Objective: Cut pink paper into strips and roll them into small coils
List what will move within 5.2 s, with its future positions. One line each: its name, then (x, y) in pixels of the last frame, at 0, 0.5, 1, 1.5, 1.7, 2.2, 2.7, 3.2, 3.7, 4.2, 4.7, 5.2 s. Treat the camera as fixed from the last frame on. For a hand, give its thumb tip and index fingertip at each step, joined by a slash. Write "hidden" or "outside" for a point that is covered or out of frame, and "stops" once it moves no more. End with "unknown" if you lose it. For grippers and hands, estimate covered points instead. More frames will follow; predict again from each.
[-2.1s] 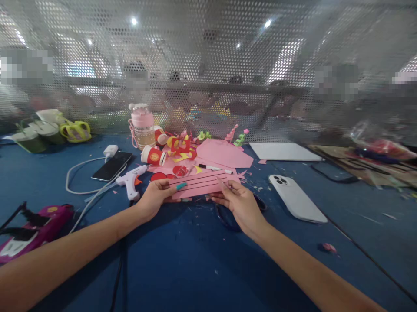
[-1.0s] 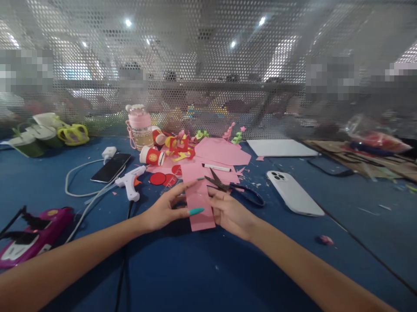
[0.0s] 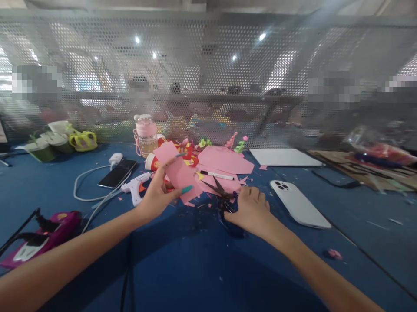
pink paper strip with black lines: (177, 172) (174, 160) (166, 151) (167, 151) (165, 148) (167, 150) stops
blue-handled scissors: (227, 200) (227, 200) (219, 189) (215, 208) (215, 209) (214, 211) stops
left hand: (190, 188)/(177, 156) (186, 182)/(174, 141) (182, 177)/(167, 131) (181, 179)/(166, 129) (181, 178)/(166, 128) (182, 179)/(167, 129) stops
right hand: (224, 209)/(237, 195) (227, 210)/(230, 203) (215, 198)/(216, 197) (222, 220)/(214, 221) (217, 216)/(214, 221) (214, 218)/(210, 223) (209, 218)/(210, 223) (214, 216)/(211, 222) (216, 220)/(212, 223) (212, 224)/(212, 224) (205, 220)/(214, 223) (201, 221)/(218, 223)

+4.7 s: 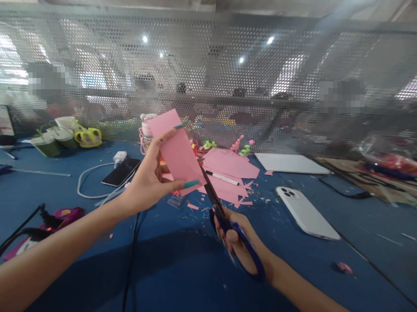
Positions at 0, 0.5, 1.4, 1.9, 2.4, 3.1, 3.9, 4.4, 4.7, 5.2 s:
pink paper strip with black lines: (177, 153) (177, 153) (180, 157) (180, 158) (181, 160) (186, 165) (186, 166) (186, 167) stops
left hand: (192, 183)/(178, 130) (191, 183)/(178, 131) (193, 186)/(180, 132) (191, 187)/(180, 133) (192, 185)/(184, 135) (198, 190)/(189, 140) (197, 191)/(191, 141) (197, 192)/(189, 143) (198, 192)/(189, 142) (199, 195)/(193, 145)
right hand: (213, 225)/(221, 228) (209, 226)/(225, 228) (214, 223)/(221, 230) (225, 227)/(220, 233) (232, 235)/(217, 234) (227, 226)/(220, 233) (227, 219)/(219, 231) (225, 210)/(220, 233) (216, 214)/(221, 232) (212, 224)/(220, 235)

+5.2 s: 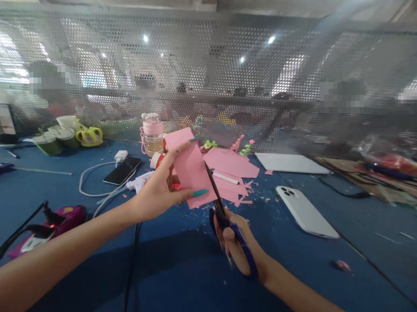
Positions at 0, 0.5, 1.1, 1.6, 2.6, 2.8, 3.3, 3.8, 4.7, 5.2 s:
pink paper strip with black lines: (190, 167) (190, 167) (171, 181) (175, 186) (193, 201) (194, 197) (196, 193) (199, 185) (171, 144) (170, 143)
blue-handled scissors: (224, 220) (227, 217) (233, 200) (240, 197) (231, 191) (241, 196) (243, 201) (243, 200) (227, 216) (226, 221)
left hand: (201, 192)/(195, 144) (200, 192)/(193, 143) (182, 177)/(176, 179) (181, 188)/(177, 189) (189, 215)/(202, 221) (190, 206)/(200, 212) (190, 195)/(201, 202) (182, 176)/(196, 170) (184, 167)/(169, 118) (186, 170)/(169, 116)
right hand: (213, 221)/(220, 233) (217, 218)/(223, 228) (231, 201)/(241, 203) (239, 198)/(251, 197) (236, 190)/(226, 200) (224, 194)/(227, 201) (218, 210)/(224, 208) (215, 207)/(225, 204) (210, 209)/(218, 223) (208, 210)/(215, 227)

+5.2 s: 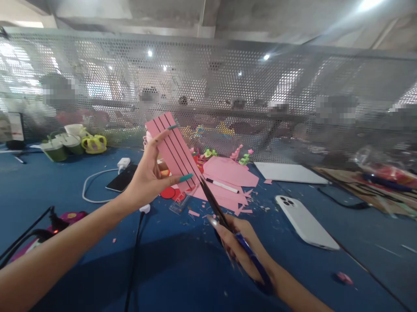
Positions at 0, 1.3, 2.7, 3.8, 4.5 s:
pink paper strip with black lines: (174, 153) (176, 154) (213, 239) (205, 219) (203, 225)
blue-handled scissors: (227, 228) (226, 225) (242, 209) stops
left hand: (189, 178)/(174, 129) (189, 178)/(175, 133) (203, 255)/(223, 259) (202, 215)/(202, 199) (199, 211)/(201, 208)
right hand: (209, 217)/(216, 234) (210, 217)/(221, 232) (218, 210)/(217, 205) (205, 221)/(204, 209) (204, 223)/(211, 220)

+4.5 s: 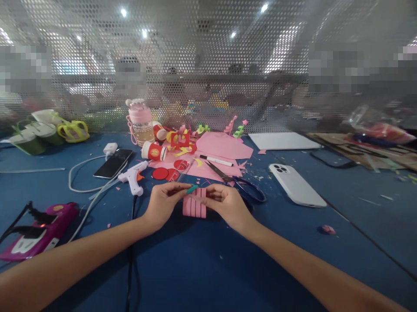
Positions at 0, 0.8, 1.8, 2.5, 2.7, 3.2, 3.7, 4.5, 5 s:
pink paper strip with black lines: (195, 203) (196, 206) (202, 210) stops
left hand: (190, 190)/(191, 187) (191, 192)/(193, 190) (197, 198)/(197, 194) (196, 199)/(196, 190) (196, 198)/(196, 190) (195, 198)/(197, 193) (192, 191)/(196, 190) (195, 197)/(198, 190) (194, 196)/(200, 193)
right hand: (194, 201)/(202, 197) (197, 197)/(203, 202) (205, 190)/(208, 202) stops

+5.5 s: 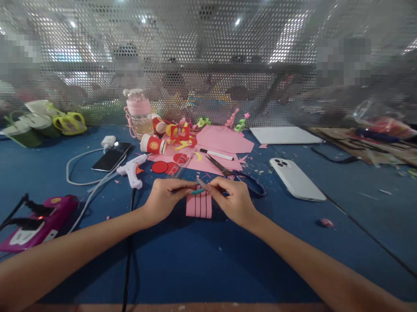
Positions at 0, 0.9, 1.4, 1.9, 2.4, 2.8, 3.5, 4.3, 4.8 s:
left hand: (193, 189)/(198, 186) (190, 199)/(195, 203) (193, 215)/(197, 215) (192, 214)/(193, 218) (191, 217)/(200, 217) (190, 216)/(202, 215) (189, 214)/(202, 218) (190, 222)/(203, 214) (189, 212)/(201, 207)
right hand: (206, 184)/(207, 195) (205, 206)/(209, 208) (202, 215)/(205, 218) (202, 216)/(205, 217) (214, 231)/(210, 214) (220, 202)/(221, 214) (219, 202)/(210, 196) (221, 217)/(204, 199) (221, 218)/(205, 201)

